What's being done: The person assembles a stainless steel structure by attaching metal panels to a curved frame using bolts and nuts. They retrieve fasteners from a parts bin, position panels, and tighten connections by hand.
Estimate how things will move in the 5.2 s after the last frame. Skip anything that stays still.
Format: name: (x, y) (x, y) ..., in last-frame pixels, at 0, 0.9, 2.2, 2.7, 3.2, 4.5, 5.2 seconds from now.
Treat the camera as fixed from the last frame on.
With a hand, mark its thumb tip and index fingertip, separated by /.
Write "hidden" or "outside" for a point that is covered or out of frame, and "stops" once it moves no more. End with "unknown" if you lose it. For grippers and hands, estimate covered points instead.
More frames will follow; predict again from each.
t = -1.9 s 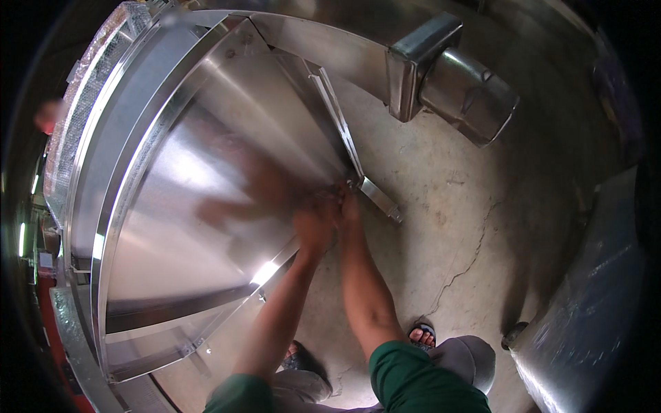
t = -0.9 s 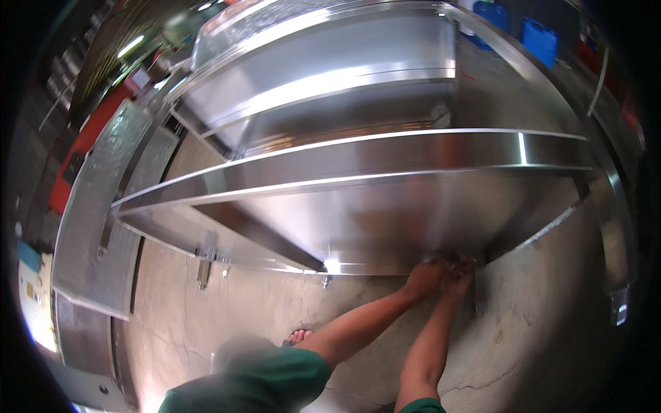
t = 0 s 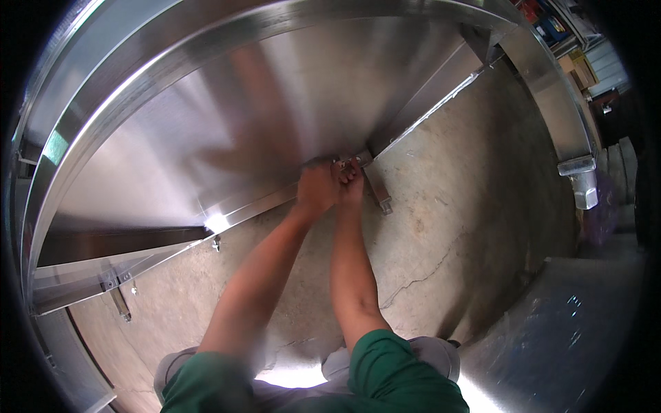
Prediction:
L-shaped metal hex key: hidden (329, 163) (340, 166) (328, 173) (339, 167) (345, 172) (333, 170)
left hand: (336, 167)/(334, 167) (330, 168)/(323, 173) (332, 179)/(322, 166) (320, 171)/(319, 178) (328, 162)/(325, 167) (341, 179)/(334, 171) (325, 170)/(320, 176)

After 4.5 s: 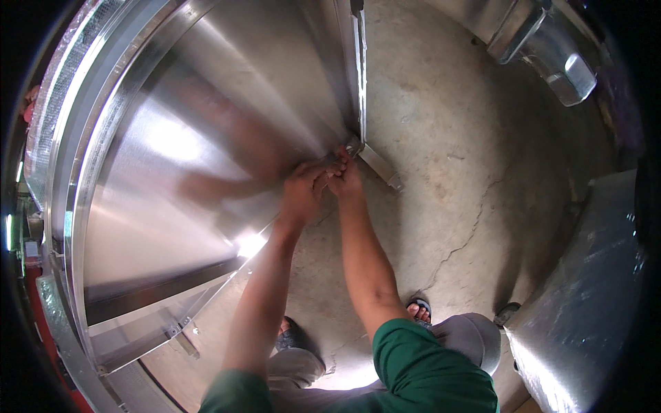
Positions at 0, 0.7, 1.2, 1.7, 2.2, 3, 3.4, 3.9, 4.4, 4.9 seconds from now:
L-shaped metal hex key: (333, 165) (325, 166) hidden hidden hidden hidden hidden (301, 307) (301, 307) (311, 294)
left hand: (330, 173)/(322, 167) (316, 170)/(316, 177) (298, 210)/(292, 220) (297, 314)/(296, 323) (288, 319)/(296, 319) (292, 311)/(297, 312) (289, 323)/(294, 326) (283, 323)/(291, 324) (288, 321)/(292, 325) (280, 298)/(278, 296)
right hand: (342, 148)/(344, 156) (340, 149)/(341, 155) (347, 155)/(358, 151) (357, 144)/(361, 136) (359, 147)/(362, 130) (369, 136)/(374, 122) (375, 164)/(377, 149) (352, 174)/(362, 167) (335, 171)/(346, 160) (275, 265)/(283, 259)

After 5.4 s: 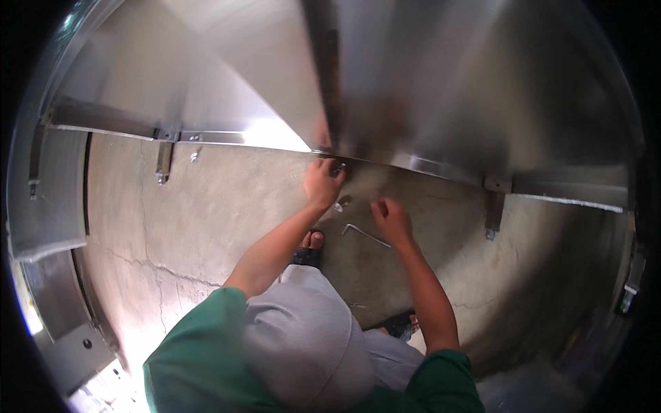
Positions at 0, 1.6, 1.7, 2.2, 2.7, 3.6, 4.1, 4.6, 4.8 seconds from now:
L-shaped metal hex key: (366, 234) (362, 232) (361, 233) hidden hidden hidden hidden (557, 370) hidden
steel bolt with nut: (341, 204) (341, 204) (341, 204) (356, 202) hidden hidden hidden hidden hidden
steel bolt with nut: (338, 169) hidden hidden (232, 184) (334, 216) hidden hidden hidden hidden
steel bolt with nut: (195, 155) (197, 139) (193, 138) hidden hidden hidden hidden hidden hidden
left hand: (346, 169)/(334, 163) (198, 142)/(197, 141) (195, 139)/(195, 140) (227, 169)/(230, 179) (329, 197)/(334, 201) (273, 210)/(272, 225) (218, 329)/(218, 347) unknown
right hand: (373, 206)/(380, 207) (365, 237)/(376, 232) (365, 238)/(375, 234) (341, 223)/(347, 211) (328, 222)/(333, 205) (376, 224)/(376, 220) (456, 390)/(440, 393) (556, 370)/(542, 375) unknown

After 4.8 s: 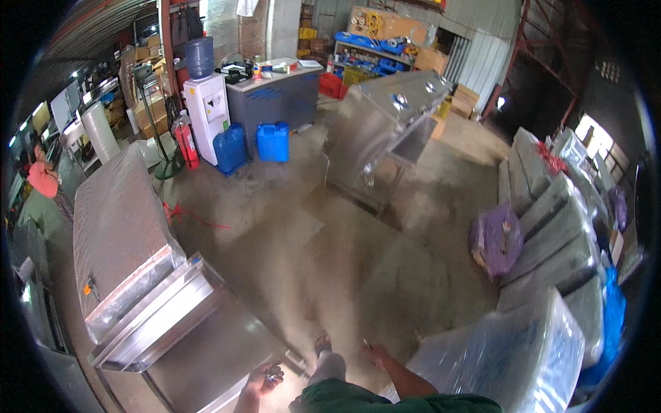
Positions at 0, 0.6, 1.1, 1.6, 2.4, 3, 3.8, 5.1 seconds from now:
L-shaped metal hex key: (367, 344) (351, 251) (295, 143) hidden hidden hidden hidden (371, 60)
steel bolt with nut: (273, 377) (269, 215) (245, 146) (288, 97) hidden hidden hidden (368, 60)
small clear plastic bag: hidden hidden hidden hidden (375, 43) (375, 43) (375, 45) (368, 60)
left hand: (270, 362)/(277, 363) (271, 206)/(273, 211) (248, 141)/(253, 143) (291, 94)/(293, 97) (328, 74)/(330, 77) (333, 69)/(334, 72) (335, 62)/(336, 64) (371, 61)/(372, 63)
right hand: (360, 349)/(362, 355) (346, 253)/(350, 256) (291, 142)/(292, 148) (334, 117)/(330, 122) (353, 84)/(350, 88) (372, 78)/(371, 79) (374, 48)/(374, 48) (371, 58)/(371, 61)

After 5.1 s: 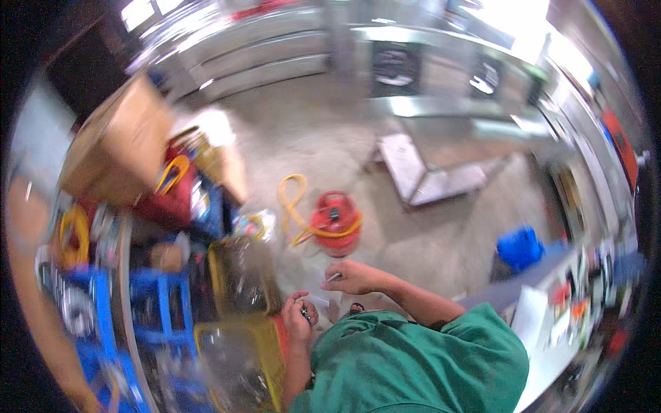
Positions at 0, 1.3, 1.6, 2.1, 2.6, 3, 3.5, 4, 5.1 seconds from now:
L-shaped metal hex key: (334, 277) (550, 194) (553, 165) (565, 160) (577, 156) (579, 145) (584, 141) (587, 142) (586, 161)
steel bolt with nut: (307, 314) hidden hidden hidden hidden hidden (579, 138) (583, 141) hidden
small clear plastic bag: (323, 305) (534, 174) (553, 155) (565, 150) (575, 147) (581, 141) (586, 138) (588, 139) (586, 150)
left hand: (299, 300)/(304, 292) (533, 172)/(529, 172) (550, 160)/(548, 162) (564, 153)/(560, 156) (571, 146)/(568, 146) (577, 143)/(576, 143) (580, 137)/(581, 140) (583, 140)/(584, 142) (581, 147)/(579, 148)
right hand: (322, 288)/(327, 284) (548, 186)/(548, 191) (552, 159)/(550, 164) (564, 155)/(561, 155) (575, 152)/(573, 154) (579, 146)/(580, 146) (583, 141)/(584, 141) (586, 141)/(586, 142) (585, 160)/(586, 161)

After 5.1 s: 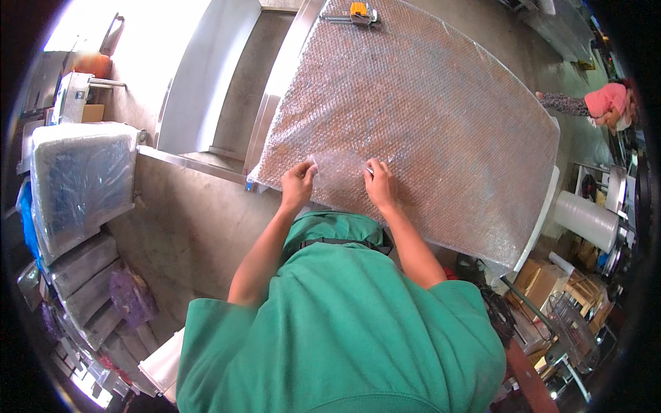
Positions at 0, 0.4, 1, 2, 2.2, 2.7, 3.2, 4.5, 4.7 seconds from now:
L-shaped metal hex key: (370, 170) (402, 170) hidden (349, 174) (341, 170) (346, 166) (344, 166) (346, 170) (342, 171)
steel bolt with nut: hidden (314, 163) (336, 166) (335, 154) stops
steel bolt with nut: hidden hidden hidden hidden hidden (327, 167) (327, 167) (320, 156) (320, 156)
small clear plastic bag: (340, 171) (373, 156) (382, 155) stops
left hand: (315, 166)/(314, 166) (307, 155)/(311, 158) (337, 164)/(334, 162) (315, 163)/(323, 161) (322, 163)/(330, 162) (323, 167)/(325, 163) (324, 166)/(322, 165) (310, 166)/(316, 164) (319, 166)/(327, 164)
right hand: (362, 173)/(370, 163) (398, 170)/(405, 166) (340, 178)/(339, 164) (337, 176)/(341, 167) (331, 171)/(334, 162) (335, 168)/(334, 165) (333, 168)/(331, 166) (339, 170)/(342, 165) (336, 174)/(336, 165)

